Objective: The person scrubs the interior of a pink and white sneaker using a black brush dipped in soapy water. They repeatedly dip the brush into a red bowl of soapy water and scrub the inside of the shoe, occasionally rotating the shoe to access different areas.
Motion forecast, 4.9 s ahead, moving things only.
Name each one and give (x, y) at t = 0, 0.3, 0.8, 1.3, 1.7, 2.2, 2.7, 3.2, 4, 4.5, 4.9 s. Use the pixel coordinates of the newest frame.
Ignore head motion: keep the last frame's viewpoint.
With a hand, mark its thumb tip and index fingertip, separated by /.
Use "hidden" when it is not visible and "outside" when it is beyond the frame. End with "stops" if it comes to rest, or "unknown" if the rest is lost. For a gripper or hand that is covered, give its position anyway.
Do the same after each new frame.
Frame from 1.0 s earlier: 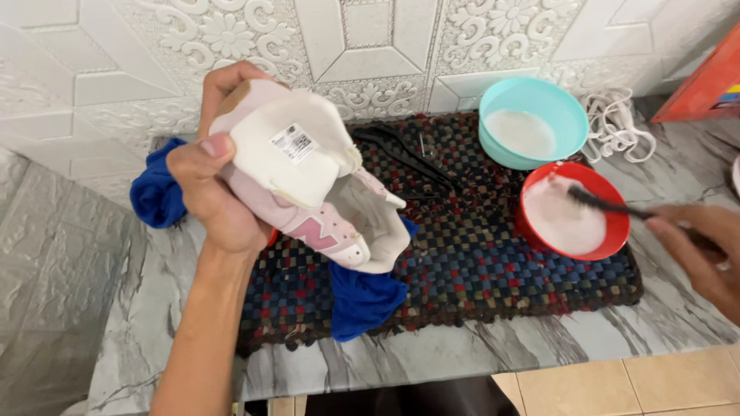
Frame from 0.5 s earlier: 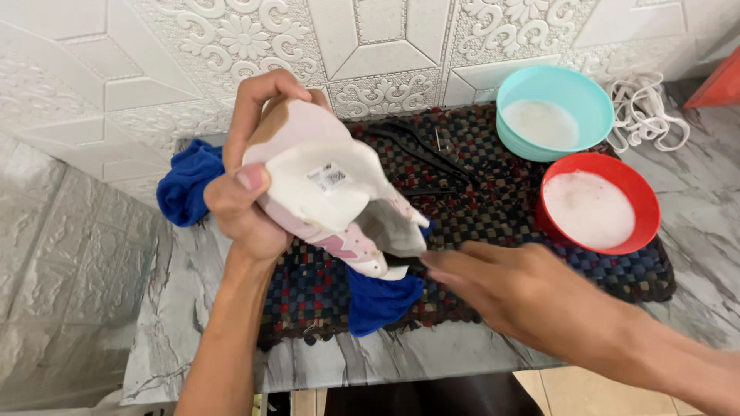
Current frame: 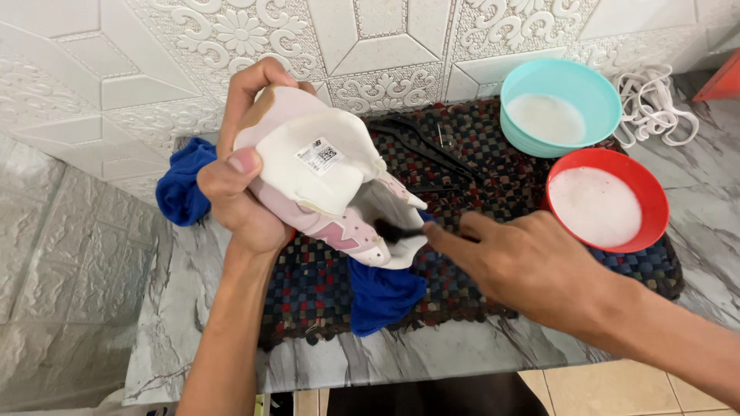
pink and white sneaker: (330, 185) (328, 180) (312, 181) (310, 171) (309, 168) (319, 191) (338, 188) (338, 188) (330, 183) stops
black cleaning brush: (437, 233) (444, 238) (435, 254) (480, 197) (481, 236) (595, 86) (648, 114) (673, 187) (380, 201) (376, 208) (382, 220)
left hand: (254, 165)/(290, 97) (248, 153)/(284, 93) (226, 148)/(265, 93) (206, 126)/(245, 100) (200, 121)/(244, 80) (222, 115)/(261, 115) (253, 110)/(287, 119) (247, 118)/(288, 125) (250, 119)/(272, 140) (248, 118)/(274, 129) (246, 118)/(269, 128)
right hand: (483, 264)/(431, 234) (483, 266)/(427, 236) (473, 278)/(443, 254) (547, 218)/(484, 211) (514, 229)/(472, 233) (614, 97)/(610, 87) (670, 121)/(665, 110) (696, 213)/(685, 198) (409, 245)/(388, 221) (405, 257)/(383, 222) (407, 271)/(391, 236)

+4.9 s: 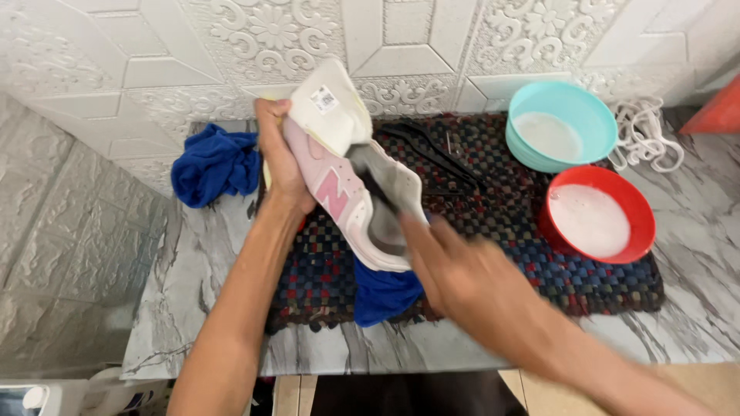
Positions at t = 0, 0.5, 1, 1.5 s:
pink and white sneaker: (350, 176) (357, 179) (348, 187) (335, 194)
black cleaning brush: (400, 215) (413, 246) (486, 238) (431, 128)
left hand: (283, 109)/(302, 121) (289, 110)/(308, 125) (277, 114)/(305, 124) (255, 125)/(327, 99)
right hand: (419, 265)/(407, 231) (437, 283)/(411, 245) (525, 270)/(500, 239) (448, 143)/(434, 123)

